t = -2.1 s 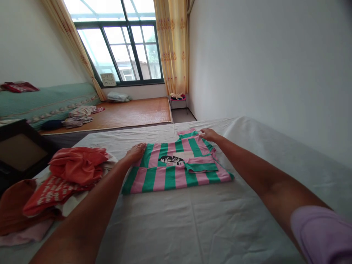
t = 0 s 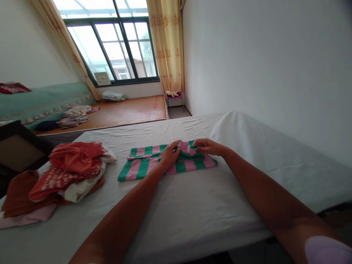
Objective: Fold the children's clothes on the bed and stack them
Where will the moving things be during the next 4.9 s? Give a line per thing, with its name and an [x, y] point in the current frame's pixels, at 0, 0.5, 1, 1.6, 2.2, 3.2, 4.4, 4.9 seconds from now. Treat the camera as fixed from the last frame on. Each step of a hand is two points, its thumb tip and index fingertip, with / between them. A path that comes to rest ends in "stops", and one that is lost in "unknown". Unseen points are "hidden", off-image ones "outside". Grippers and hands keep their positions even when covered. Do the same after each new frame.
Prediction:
pink and green striped shirt: [164, 158] [158, 160] [160, 161] [160, 161] [169, 160] [193, 155] [190, 155] [190, 152]
left hand: [179, 149]/[181, 141] [179, 150]/[183, 144] [181, 155]/[179, 148] [141, 153]/[136, 150] [138, 157]/[129, 160] [193, 132]/[188, 129] [176, 151]/[171, 140] [185, 149]/[181, 143]
right hand: [194, 149]/[194, 150] [195, 144]/[189, 140] [190, 153]/[187, 146] [190, 153]/[188, 146] [212, 133]/[208, 134] [217, 128]/[212, 128] [199, 145]/[201, 136] [198, 144]/[198, 136]

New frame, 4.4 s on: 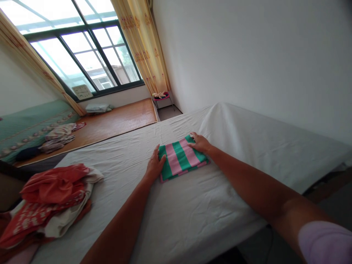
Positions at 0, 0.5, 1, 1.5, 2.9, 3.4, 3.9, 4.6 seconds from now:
pink and green striped shirt: [181, 157] [179, 155] [172, 156] [217, 125] [228, 127] stops
coral printed T-shirt: [51, 195] [51, 195] [51, 195] [51, 195] [51, 195] [110, 181] [159, 169] [161, 172]
left hand: [165, 156]/[159, 145] [172, 153]/[168, 148] [161, 150]/[157, 141] [160, 154]/[158, 148] [118, 172]/[123, 166] unknown
right hand: [188, 145]/[189, 135] [187, 144]/[186, 136] [186, 145]/[183, 141] [227, 121]/[231, 120] [200, 142]/[196, 140] [201, 142]/[196, 140] [201, 140]/[196, 139] [194, 142]/[190, 141]

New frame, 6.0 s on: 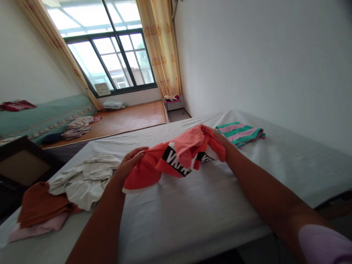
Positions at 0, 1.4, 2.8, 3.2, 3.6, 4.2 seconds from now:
coral printed T-shirt: [177, 155] [181, 156] [174, 143] [173, 144] [163, 154] [161, 156]
left hand: [147, 155]/[150, 150] [151, 174]/[154, 163] [126, 141]/[127, 139] [159, 172]/[156, 162] [133, 171]/[140, 169] [126, 152]/[126, 151]
right hand: [199, 133]/[197, 132] [214, 134]/[215, 134] [185, 116]/[186, 109] [216, 173]/[202, 162] [212, 161]/[207, 163] [206, 132]/[206, 132]

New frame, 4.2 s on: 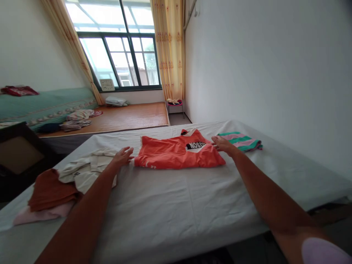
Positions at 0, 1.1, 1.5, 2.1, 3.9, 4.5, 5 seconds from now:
coral printed T-shirt: [177, 152] [177, 152] [177, 152] [177, 152] hidden [178, 161] [180, 161]
left hand: [135, 149]/[133, 148] [137, 160]/[137, 160] [152, 167]/[155, 162] [146, 164]/[149, 160] [144, 165]/[145, 159] [137, 156]/[139, 151] [150, 146]/[153, 148]
right hand: [210, 137]/[210, 138] [211, 146]/[209, 144] [209, 160]/[211, 160] [209, 155]/[210, 157] unknown

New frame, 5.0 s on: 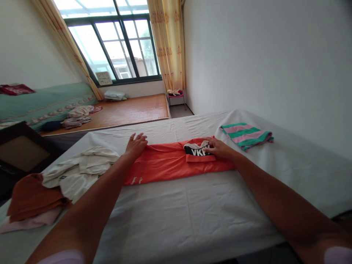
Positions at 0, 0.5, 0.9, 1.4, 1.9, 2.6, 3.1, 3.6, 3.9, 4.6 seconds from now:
left hand: [144, 144]/[148, 146] [133, 161]/[137, 159] [131, 161]/[137, 158] [139, 154]/[144, 149] [140, 156]/[138, 152] [134, 175]/[141, 169] [148, 164]/[149, 155] [137, 162]/[138, 156] [134, 160]/[135, 156] unknown
right hand: [203, 149]/[201, 140] [209, 150]/[205, 149] [213, 150]/[215, 153] [196, 150]/[192, 145] [197, 151]/[196, 144] [200, 151]/[198, 145] [191, 158]/[190, 149] [197, 154]/[193, 148] [198, 152]/[195, 147] [215, 139]/[210, 137]

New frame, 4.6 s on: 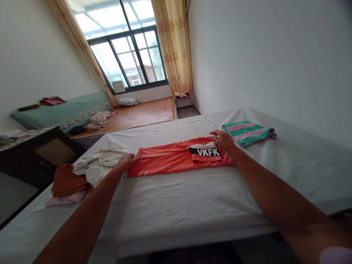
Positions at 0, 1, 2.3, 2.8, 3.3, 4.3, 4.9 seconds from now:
coral printed T-shirt: hidden [205, 151] [201, 153] [204, 152] [201, 150] [234, 116] [248, 130]
right hand: [213, 136]/[209, 134] [209, 134]/[205, 139] [209, 142]/[213, 135] [211, 143]/[215, 140] [208, 142]/[207, 144] [246, 115]/[248, 109] [270, 127]/[279, 122]

